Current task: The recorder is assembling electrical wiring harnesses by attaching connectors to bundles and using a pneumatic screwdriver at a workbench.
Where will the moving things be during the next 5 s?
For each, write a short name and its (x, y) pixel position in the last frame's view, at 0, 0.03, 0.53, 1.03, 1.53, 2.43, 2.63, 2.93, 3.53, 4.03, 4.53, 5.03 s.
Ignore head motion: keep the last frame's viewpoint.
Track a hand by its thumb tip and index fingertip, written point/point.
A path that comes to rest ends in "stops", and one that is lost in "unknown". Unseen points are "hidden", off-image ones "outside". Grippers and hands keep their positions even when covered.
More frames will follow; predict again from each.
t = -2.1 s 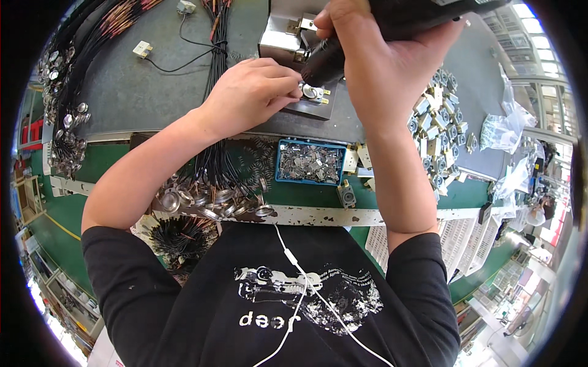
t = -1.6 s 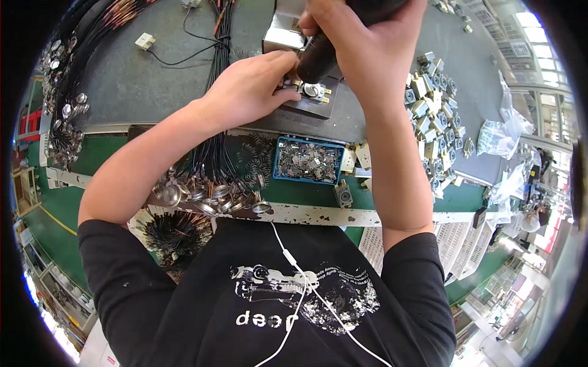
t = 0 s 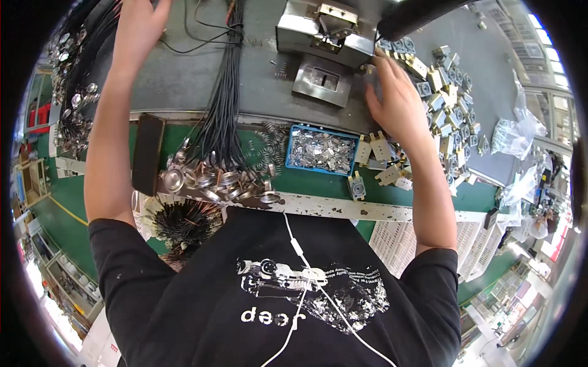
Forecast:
thermostat body with brass terminals: hidden hidden (387, 93) (334, 80) (332, 90) (328, 82) (327, 81) stops
black lead with round metal cap: hidden hidden hidden hidden hidden hidden hidden hidden (288, 184) (262, 179) (243, 183) (310, 137)
small coil spring: hidden hidden hidden hidden (272, 52) (294, 53) (296, 54) hidden hidden hidden hidden hidden
left hand: outside outside (258, 44)/(257, 37) (263, 51)/(266, 40) (268, 59)/(270, 46) (282, 58)/(290, 34) (268, 67)/(274, 42) (238, 42)/(241, 30) (231, 88)/(243, 82) (232, 139)/(241, 143) (243, 129)/(241, 125) (300, 64)/(301, 52)
right hand: (378, 78)/(375, 60) (374, 77)/(374, 57) (406, 96)/(394, 79) (344, 101)/(346, 78) (341, 109)/(337, 85) (300, 64)/(291, 46) (301, 60)/(299, 59) (257, 137)/(267, 125) (286, 132)/(279, 127) (283, 129)/(273, 131) (272, 122)/(256, 114) (311, 153)/(293, 121)

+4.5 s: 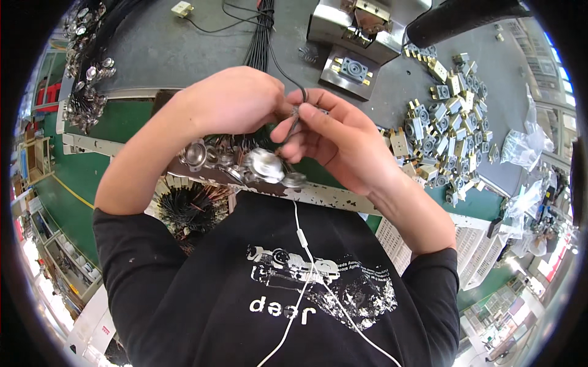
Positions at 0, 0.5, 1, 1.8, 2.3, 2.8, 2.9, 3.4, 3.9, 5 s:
black lead with round metal cap: (265, 166) (332, 127) (332, 129) (370, 107) (374, 107) (373, 86) (378, 83) (347, 91) (346, 99) (353, 70)
left hand: (266, 114)/(264, 109) (329, 54)/(331, 42) (347, 71)/(348, 64) (300, 97)/(306, 88) (316, 90)/(325, 82) (320, 83)/(314, 74) (324, 89)/(316, 81) (299, 78)/(307, 72) (327, 96)/(315, 78) (336, 75)/(349, 63)
right hand: (301, 107)/(283, 98) (332, 143)/(316, 110) (329, 143)/(314, 113) (349, 120)/(340, 103) (371, 108)/(357, 88) (374, 87)/(362, 73) (380, 83)/(374, 72) (351, 90)/(338, 81) (344, 108)/(337, 83) unknown

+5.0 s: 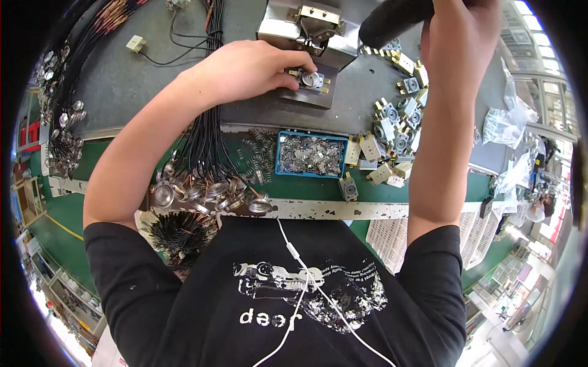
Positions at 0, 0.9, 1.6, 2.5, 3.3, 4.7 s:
black electric screwdriver: (418, 11) outside outside (427, 24) (419, 31) (476, 65)
left hand: (294, 87)/(306, 72) (296, 89)/(308, 73) (295, 90)/(308, 73) (296, 85)/(312, 69) (295, 88)/(308, 72) (303, 158)/(300, 154)

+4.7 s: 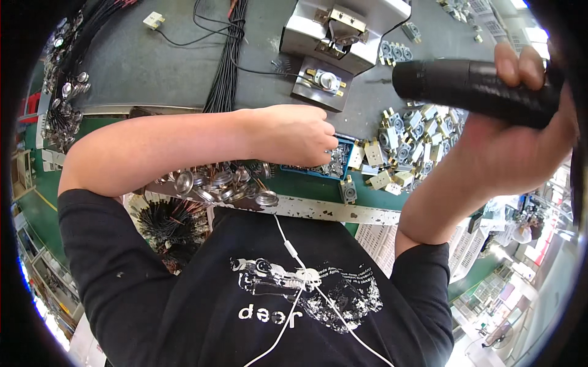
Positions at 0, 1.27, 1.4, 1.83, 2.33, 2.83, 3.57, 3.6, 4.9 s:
black electric screwdriver: (492, 90) outside outside (463, 7) (449, 0) outside outside stops
left hand: (308, 156)/(306, 153) (322, 159)/(322, 150) (323, 157)/(324, 150) (322, 156)/(324, 148) (315, 153)/(319, 148) stops

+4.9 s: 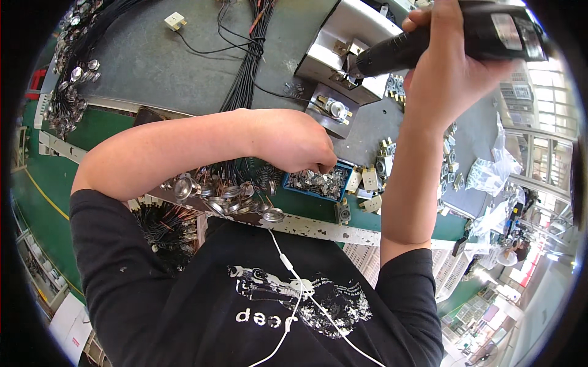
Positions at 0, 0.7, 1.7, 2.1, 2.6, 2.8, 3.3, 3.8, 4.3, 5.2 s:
black electric screwdriver: (450, 40) (462, 95) (390, 53) (412, 64) (439, 72) (435, 73) (420, 69) (419, 64) (410, 53) (413, 69)
small metal clip: (322, 168) (329, 107) hidden hidden hidden hidden hidden hidden hidden hidden
left hand: (313, 173)/(316, 170) (320, 113)/(317, 106) (318, 110)/(317, 95) (315, 113)/(315, 97) (317, 115)/(323, 97) (317, 115)/(322, 98) (319, 115)/(320, 98) (318, 115)/(320, 98) (316, 115)/(319, 98) (318, 116)/(325, 98)
right hand: outside/(475, 5) (457, 34)/(462, 33) (370, 7)/outside (358, 27)/(412, 5) (487, 47)/(459, 6) (491, 50)/(466, 10) (439, 60)/(442, 38) (398, 38)/(409, 22) (361, 21)/(367, 12) (426, 53)/(424, 35)

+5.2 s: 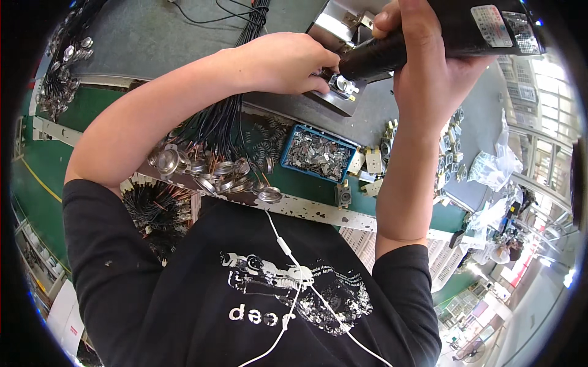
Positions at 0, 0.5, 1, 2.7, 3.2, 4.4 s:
black electric screwdriver: (436, 39) (436, 41) (435, 47) (445, 51) (435, 42) (489, 96)
left hand: (321, 90)/(329, 73) (322, 88)/(330, 72) (323, 89)/(329, 70) (325, 90)/(327, 73) (327, 90)/(331, 73) (311, 85)/(316, 66)
right hand: (451, 24)/(449, 6) (520, 66)/outside (403, 2)/(407, 2) (464, 32)/(451, 16) (436, 31)/(426, 15) (515, 77)/(544, 67)

